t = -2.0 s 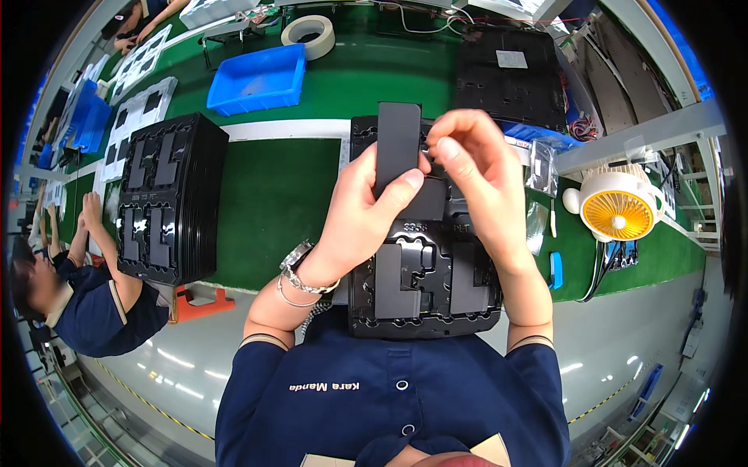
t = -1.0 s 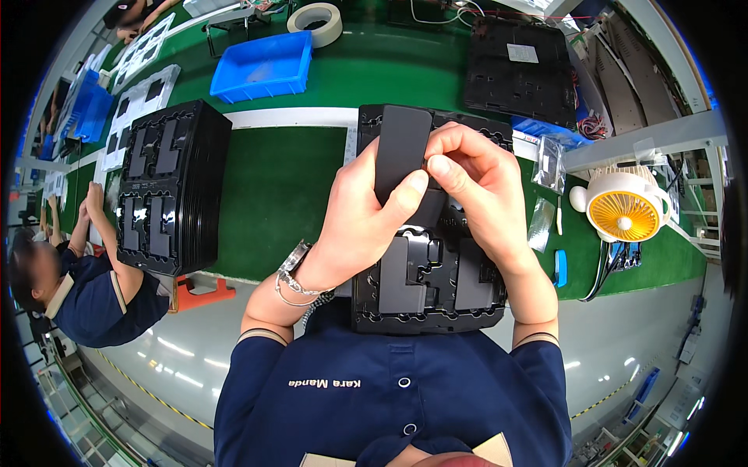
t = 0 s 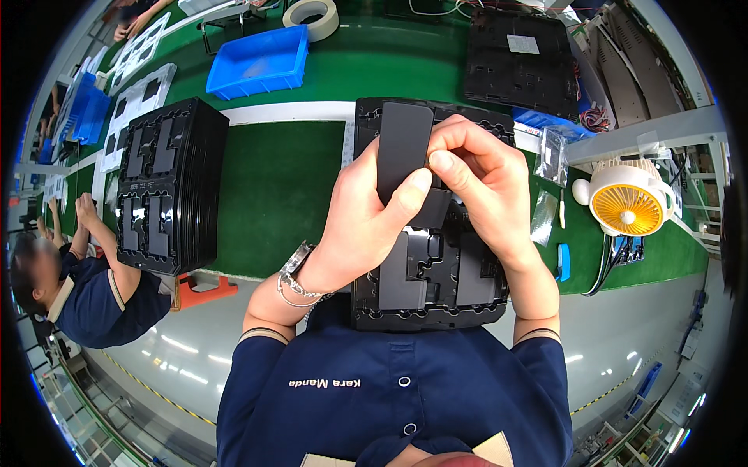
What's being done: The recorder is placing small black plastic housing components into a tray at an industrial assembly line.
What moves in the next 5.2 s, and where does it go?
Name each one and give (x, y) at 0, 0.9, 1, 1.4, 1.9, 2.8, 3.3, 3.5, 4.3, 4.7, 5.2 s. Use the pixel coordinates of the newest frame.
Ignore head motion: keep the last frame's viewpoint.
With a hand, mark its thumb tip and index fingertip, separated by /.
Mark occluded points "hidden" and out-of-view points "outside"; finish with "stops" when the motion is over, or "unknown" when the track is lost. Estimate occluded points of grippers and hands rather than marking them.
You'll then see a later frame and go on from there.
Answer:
black L-shaped component: (404, 158) (442, 177) (479, 152) (478, 170) stops
black L-shaped component: (397, 277) (397, 277) (397, 277) (397, 277) (396, 276) (398, 284) (405, 284) (407, 284) (405, 313) (388, 263) (387, 233)
black L-shaped component: (473, 274) (473, 274) (473, 274) (473, 274) (473, 274) (473, 274) (473, 274) (473, 274) (473, 274) (466, 265) (454, 313)
left hand: (428, 176)/(421, 152) (428, 178)/(421, 172) (415, 170)/(416, 146) (384, 186)/(391, 155) (355, 243)/(358, 214) (414, 300)/(415, 271) (413, 299)/(417, 265) (417, 302)/(418, 270) (404, 309)/(411, 333) (379, 258)/(377, 224) (433, 333)/(437, 280)
right hand: (429, 156)/(428, 160) (465, 146)/(450, 112) (510, 118)/(505, 97) (481, 140)/(483, 132) (417, 256)/(420, 233) (428, 286)/(426, 283) (428, 288)/(426, 282) (427, 286)/(425, 284) (470, 267)/(470, 268) (478, 239)/(490, 226) (468, 295)/(479, 276)

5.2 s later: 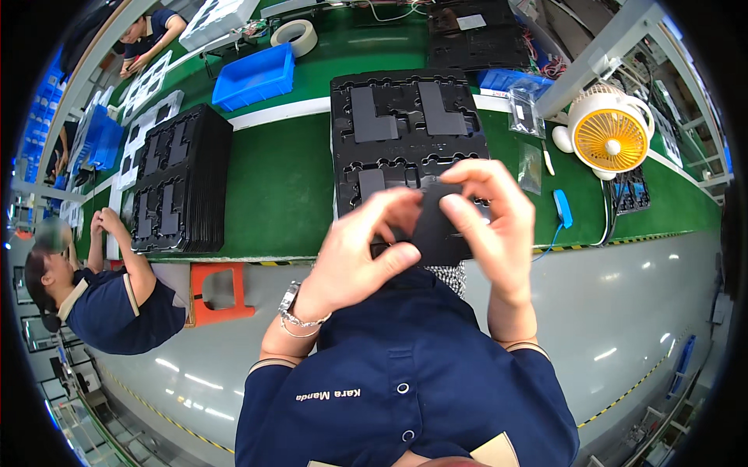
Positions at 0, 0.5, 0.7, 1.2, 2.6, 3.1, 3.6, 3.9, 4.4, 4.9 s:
black plastic tray: (411, 152) (411, 152) (411, 152) (411, 152) (411, 152) (412, 157) (382, 135) (179, 152) (170, 179) (175, 179)
black L-shaped component: (368, 118) (368, 118) (368, 118) (368, 118) (368, 118) (370, 115) (343, 93) (154, 129) (152, 158) (156, 158)
black L-shaped component: (438, 112) (438, 112) (438, 112) (438, 112) (438, 112) (440, 112) (421, 91) (194, 104) (181, 150) (184, 149)
black L-shaped component: (373, 183) (373, 183) (373, 183) (373, 183) (373, 183) (374, 214) (340, 197) (154, 208) (144, 212) (152, 216)
black L-shaped component: (437, 224) (381, 216) (385, 214) (388, 214) (475, 188) (451, 209) (437, 195) (205, 185) (175, 221) (181, 218)
left hand: (422, 252)/(415, 198) (396, 229)/(399, 218) (400, 232)/(400, 217) (398, 228)/(394, 206) (344, 203)/(327, 171) (347, 209)/(328, 169) (305, 191)/(291, 154) (141, 213)/(140, 192) (135, 215)/(131, 211) (137, 204)/(135, 205)
right hand: (445, 201)/(449, 176) (404, 219)/(406, 218) (404, 220)/(410, 216) (401, 210)/(403, 209) (488, 160)/(476, 144) (498, 187)/(494, 180) (527, 184)/(519, 173) (526, 185)/(517, 179) (510, 182)/(502, 177) (492, 168)/(485, 163)

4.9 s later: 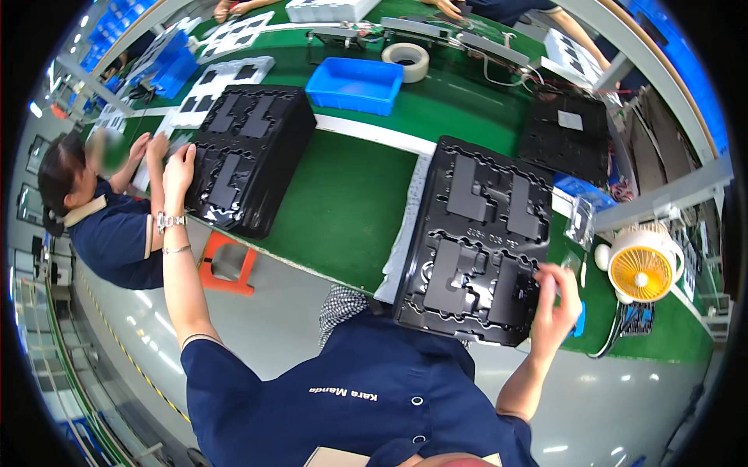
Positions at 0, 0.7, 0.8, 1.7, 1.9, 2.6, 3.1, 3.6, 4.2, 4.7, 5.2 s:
black plastic tray: (237, 145) (258, 147) stops
black L-shaped component: (226, 114) (251, 116) stops
black L-shaped component: (257, 119) (292, 124) stops
black L-shaped component: (200, 170) (214, 176) stops
black L-shaped component: (226, 183) hidden hidden (252, 193) stops
black L-shaped component: (464, 191) (467, 187) (466, 186) (442, 218) (448, 218) (451, 219) (437, 229) (458, 183) hidden hidden (470, 191)
black L-shaped component: (521, 211) (521, 211) (521, 211) (521, 211) (521, 211) (521, 211) (523, 211) (524, 210) (478, 195) (482, 198) (486, 200)
left hand: (189, 151)/(185, 150) (272, 158)/(264, 130) (309, 171)/(304, 136) (453, 233)/(454, 219) (463, 236)/(457, 214) (464, 235)/(463, 215) (454, 212)/(458, 237) (462, 173)/(463, 135) (487, 209)/(487, 206) (493, 216)/(489, 200) (497, 221)/(492, 205)
right hand: (546, 276)/(543, 270) (475, 164)/(490, 162) (475, 164)/(491, 162) (461, 227)/(467, 224) (465, 228)/(471, 222) (467, 223)/(468, 220) (491, 200)/(492, 199) (529, 187)/(539, 181) (500, 202)/(496, 202) stops

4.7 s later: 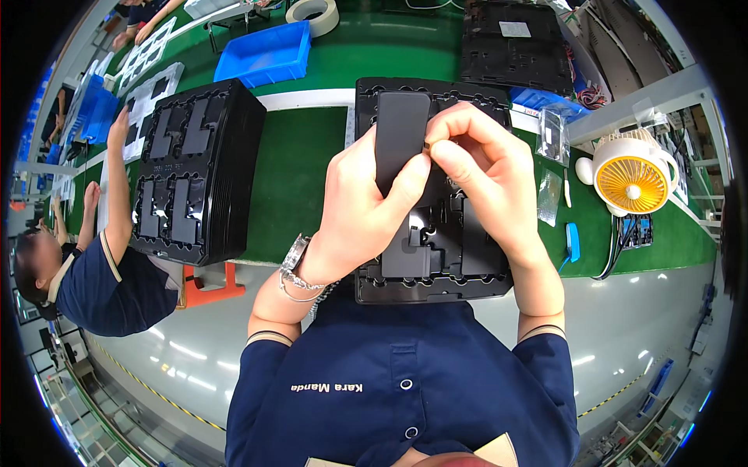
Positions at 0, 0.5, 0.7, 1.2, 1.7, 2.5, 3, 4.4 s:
black L-shaped component: (402, 145) (409, 145) (411, 146) (414, 150) (401, 190) (480, 140) (473, 143) (473, 143)
left hand: (426, 161)/(419, 142) (434, 166)/(426, 146) (436, 167)/(428, 147) (437, 172)/(428, 152) (421, 149)/(424, 206) (390, 223)/(406, 196) (405, 254)/(409, 224) (418, 252)/(402, 191)
right hand: (431, 151)/(435, 145) (433, 147)/(436, 144) (435, 147)/(437, 147) (436, 151)/(439, 150) (443, 139)/(443, 140) (493, 108)/(489, 93) (504, 156)/(510, 151) (425, 237)/(428, 234)

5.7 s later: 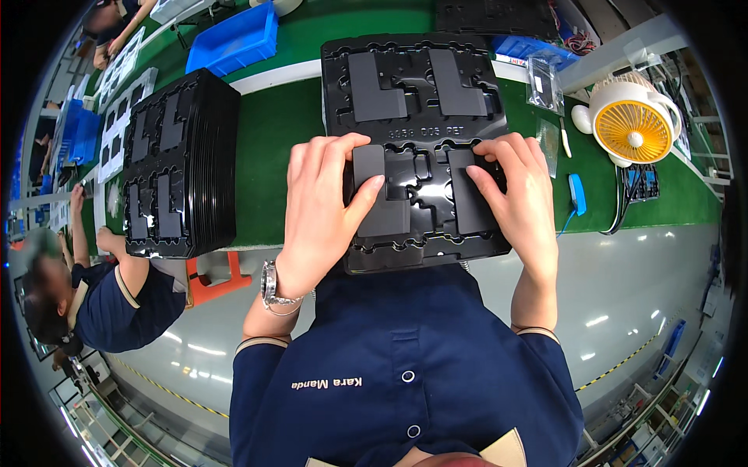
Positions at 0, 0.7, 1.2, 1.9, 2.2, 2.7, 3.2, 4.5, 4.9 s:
black plastic tray: (415, 134) (415, 134) (415, 134) (415, 134) (415, 134) (415, 134) (415, 134) (326, 112) (153, 169)
black L-shaped component: (370, 92) (370, 92) (370, 92) (370, 92) (370, 92) (370, 92) (370, 92) (266, 60) (129, 151)
black L-shaped component: (452, 89) (452, 89) (452, 89) (452, 89) (452, 89) (452, 89) (452, 89) (382, 42) (164, 129)
black L-shaped component: (376, 196) (374, 177) (374, 177) (374, 177) (374, 177) (374, 177) (374, 177) (262, 204) (135, 226)
black L-shaped component: (470, 196) (431, 198) (392, 186) (393, 194) (391, 193) (392, 197) (385, 235) (389, 196) (174, 210)
left hand: (373, 185)/(363, 145) (444, 226)/(434, 202) (405, 204)/(405, 186) (405, 211)/(401, 176) (407, 210)/(402, 177) (409, 212)/(402, 178) (421, 202)/(417, 255) (230, 188)/(213, 142) (121, 222)/(117, 205)
right hand: (477, 170)/(485, 152) (441, 182)/(455, 146) (420, 197)/(424, 194) (412, 194)/(420, 186) (410, 191)/(412, 189) (409, 196)/(416, 193) (421, 192)/(439, 182) (538, 142)/(530, 138) (476, 111)/(466, 109)

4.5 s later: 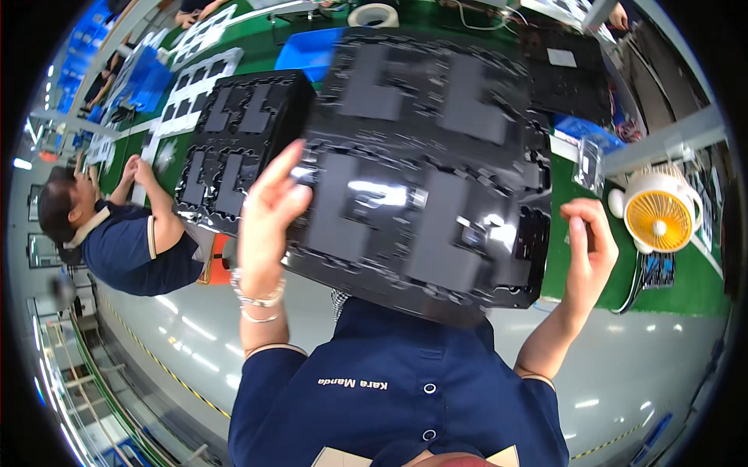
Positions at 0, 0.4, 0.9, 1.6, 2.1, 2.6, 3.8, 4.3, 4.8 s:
black plastic tray: (409, 152) (219, 147) (232, 144) (224, 144) stops
black L-shaped component: (368, 89) (200, 121) (213, 117) stops
black L-shaped component: (469, 104) (241, 114) (254, 112) stops
black L-shaped component: (335, 214) (185, 193) (195, 185) stops
black L-shaped component: (443, 237) (229, 191) (234, 188) (225, 191) stops
black L-shaped component: hidden (445, 146) (446, 146) (401, 181) (392, 167) (399, 170) (424, 162) (443, 119) (443, 119)
black L-shaped component: hidden (501, 142) (501, 142) (501, 142) (501, 142) (501, 142) (501, 142) (508, 157) (416, 164)
left hand: (309, 191)/(300, 144) (173, 183)/(172, 166) (183, 170)/(179, 158) (421, 198)/(416, 165) (409, 178)/(410, 166) (420, 187)/(415, 164) (412, 163)/(429, 145) (459, 164)/(445, 131) (429, 181)/(437, 177)
right hand: (573, 217)/(567, 213) (529, 182)/(522, 178) (451, 117)/(454, 110) (407, 158)/(427, 147) (418, 173)/(423, 170) (423, 169)/(423, 168) (533, 117)/(537, 119) (519, 127)/(529, 120) (445, 169)/(449, 168)

